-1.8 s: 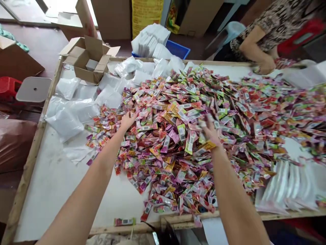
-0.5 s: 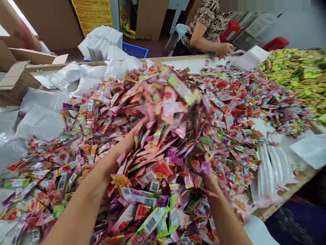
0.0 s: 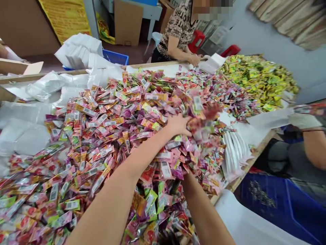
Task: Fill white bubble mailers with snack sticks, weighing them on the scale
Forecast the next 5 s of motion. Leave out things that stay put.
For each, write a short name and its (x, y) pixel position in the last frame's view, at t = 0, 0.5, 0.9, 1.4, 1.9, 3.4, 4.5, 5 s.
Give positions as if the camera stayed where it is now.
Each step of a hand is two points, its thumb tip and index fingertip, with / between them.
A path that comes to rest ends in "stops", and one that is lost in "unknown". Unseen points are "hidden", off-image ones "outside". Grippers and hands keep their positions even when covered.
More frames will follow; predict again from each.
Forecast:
pile of colorful snack sticks: (148, 140) (144, 154) (135, 149) (130, 150) (134, 149) (137, 147) hidden (118, 171)
left hand: (190, 136)/(190, 120) (117, 157)/(125, 144) (101, 156)/(102, 152) (96, 157)/(97, 154) (97, 155)/(97, 151) (96, 153)/(93, 153) unknown

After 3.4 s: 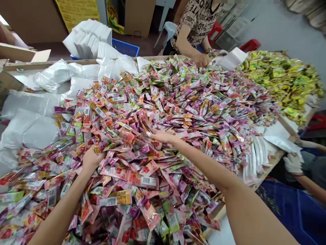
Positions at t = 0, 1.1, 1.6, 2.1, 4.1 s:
pile of colorful snack sticks: (148, 146) hidden (136, 178) (148, 158) (161, 155)

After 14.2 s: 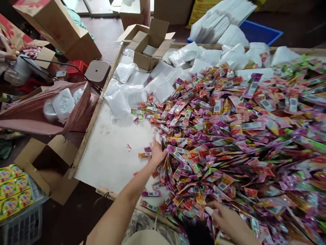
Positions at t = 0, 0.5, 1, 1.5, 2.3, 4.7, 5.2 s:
pile of colorful snack sticks: (234, 143) (202, 139) (192, 144) (151, 147) stops
pink woven sack of parcels: (56, 114) (56, 114) (56, 114) (56, 114) (56, 114) (29, 105) (35, 104)
flat translucent plastic bag: (157, 140) (132, 148) (126, 152) (132, 154) (143, 159) stops
left hand: (163, 147)/(157, 138) (140, 156)/(138, 147) (130, 163)/(125, 150) (99, 182)/(100, 170) (51, 209)/(55, 206) unknown
right hand: (207, 207)/(206, 207) (144, 122)/(142, 112) (169, 133)/(170, 129) unknown

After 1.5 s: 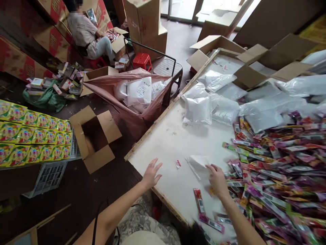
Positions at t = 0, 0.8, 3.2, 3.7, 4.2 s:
pink woven sack of parcels: (138, 97) (138, 97) (116, 76) (120, 77) (124, 78)
plastic-wrapped white mailer pack: (198, 110) (198, 110) (198, 110) (198, 110) (177, 111)
flat translucent plastic bag: (191, 163) (206, 175) stops
left hand: (161, 176)/(162, 164) (106, 175)/(107, 173) unknown

